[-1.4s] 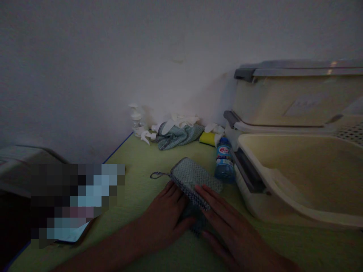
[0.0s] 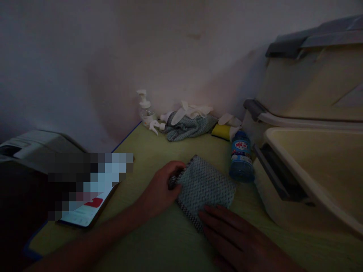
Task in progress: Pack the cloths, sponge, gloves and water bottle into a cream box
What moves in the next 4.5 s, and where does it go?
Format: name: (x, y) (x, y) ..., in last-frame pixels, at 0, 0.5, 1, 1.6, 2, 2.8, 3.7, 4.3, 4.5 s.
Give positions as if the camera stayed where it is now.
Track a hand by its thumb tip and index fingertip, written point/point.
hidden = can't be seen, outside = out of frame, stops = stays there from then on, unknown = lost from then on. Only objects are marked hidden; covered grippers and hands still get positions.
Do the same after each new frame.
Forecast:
blue-grey textured cloth with hanging loop: (203, 190) (207, 206) (206, 207) (196, 208) (196, 208) (196, 208) (200, 215) (208, 226) (206, 228)
left hand: (177, 184)/(186, 170) (195, 206)/(208, 204) (196, 217)/(204, 179) (196, 219)/(202, 178) unknown

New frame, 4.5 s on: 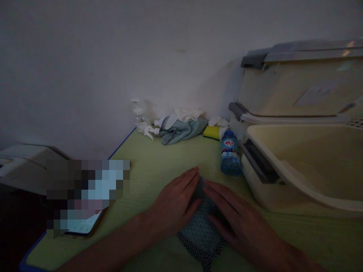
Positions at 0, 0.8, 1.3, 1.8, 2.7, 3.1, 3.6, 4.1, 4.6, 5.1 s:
blue-grey textured cloth with hanging loop: (202, 219) (204, 200) (204, 200) (204, 200) (204, 200) (205, 191) (200, 187) (200, 187) (201, 187) (203, 188)
left hand: (200, 200)/(202, 178) (209, 193)/(205, 168) (206, 199)/(202, 167) (204, 215)/(203, 176) (203, 208)/(204, 176) (202, 198)/(206, 181) (204, 217)/(203, 221) (204, 223)/(201, 220) (204, 215)/(201, 217) (193, 203)/(195, 203)
right hand: (215, 210)/(203, 192) (206, 204)/(202, 175) (209, 229)/(200, 182) (210, 232)/(204, 184) (208, 212)/(206, 177) (211, 205)/(205, 181) (218, 209)/(214, 216) (214, 219)/(205, 218) (213, 206)/(213, 217) (217, 224)/(210, 231)

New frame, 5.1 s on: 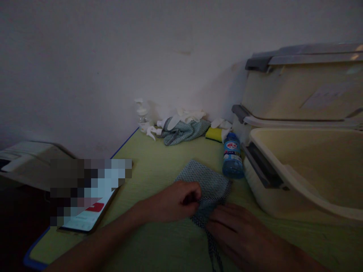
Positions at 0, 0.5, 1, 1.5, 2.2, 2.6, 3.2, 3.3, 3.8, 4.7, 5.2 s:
blue-grey textured cloth with hanging loop: (204, 190) (206, 192) (206, 192) (203, 191) (202, 195) (200, 193) (197, 192) (196, 192) (198, 191) (201, 189) (201, 198)
left hand: (194, 205)/(195, 205) (196, 205)/(193, 200) (197, 204)/(194, 198) (200, 203)/(193, 195) (197, 190)/(191, 184) (194, 184)/(190, 179) (191, 178)/(188, 173) (192, 179)/(188, 173) (195, 192)/(197, 192) (205, 212)/(205, 193) (203, 196)/(201, 183)
right hand: (218, 227)/(210, 234) (213, 233)/(208, 235) (207, 220)/(205, 227) (211, 216)/(211, 216) (208, 211)/(200, 219) (208, 209)/(197, 208) (210, 210)/(194, 200) (212, 209)/(194, 199) (208, 207)/(199, 204) (212, 216)/(208, 225) (215, 199)/(206, 192)

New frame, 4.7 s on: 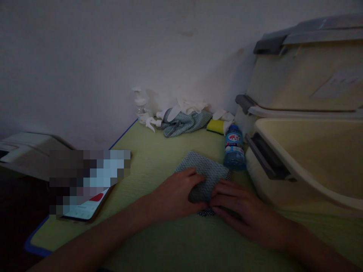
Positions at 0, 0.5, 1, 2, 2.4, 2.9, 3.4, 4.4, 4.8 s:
blue-grey textured cloth with hanging loop: (204, 180) (205, 189) (204, 190) (200, 194) (203, 187) (203, 185) (204, 183) (206, 190) (205, 190)
left hand: (206, 203)/(205, 184) (203, 187)/(202, 174) (211, 211)/(204, 169) (194, 191)/(194, 184) (195, 243)/(199, 205) (190, 219)/(196, 204) (192, 189)/(192, 196) (190, 176)/(189, 176) (188, 171)/(190, 162)
right hand: (213, 207)/(208, 215) (216, 190)/(207, 184) (207, 202)/(207, 172) (213, 225)/(208, 217) (231, 215)/(207, 211) (236, 208)/(210, 206) (229, 201)/(213, 202) (222, 185)/(219, 189) (219, 181)/(217, 185)

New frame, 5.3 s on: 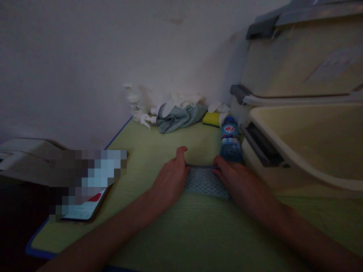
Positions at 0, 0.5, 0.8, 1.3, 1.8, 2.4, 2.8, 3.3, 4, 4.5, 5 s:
left hand: (186, 166)/(187, 151) (190, 168)/(196, 169) (195, 173)/(199, 176) (206, 193)/(206, 167) (206, 197)/(205, 167) unknown
right hand: (217, 172)/(215, 172) (218, 171)/(212, 176) (219, 174)/(209, 180) (216, 183)/(209, 172) (204, 192)/(201, 171) (202, 203)/(201, 170) (202, 212)/(200, 170) (204, 211)/(208, 169) (203, 209)/(208, 168) (203, 207)/(202, 170) (221, 193)/(203, 169)

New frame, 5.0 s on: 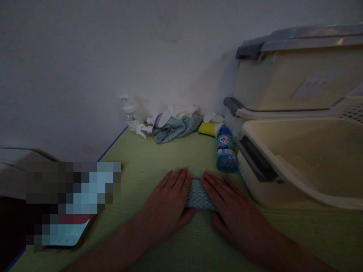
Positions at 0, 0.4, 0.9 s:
blue-grey textured cloth with hanging loop: (197, 193) (201, 189) (203, 185)
left hand: (193, 205)/(191, 177) (179, 186)/(190, 177) (188, 167)/(181, 172)
right hand: (218, 207)/(199, 181) (227, 199)/(205, 184) (211, 185)/(210, 179)

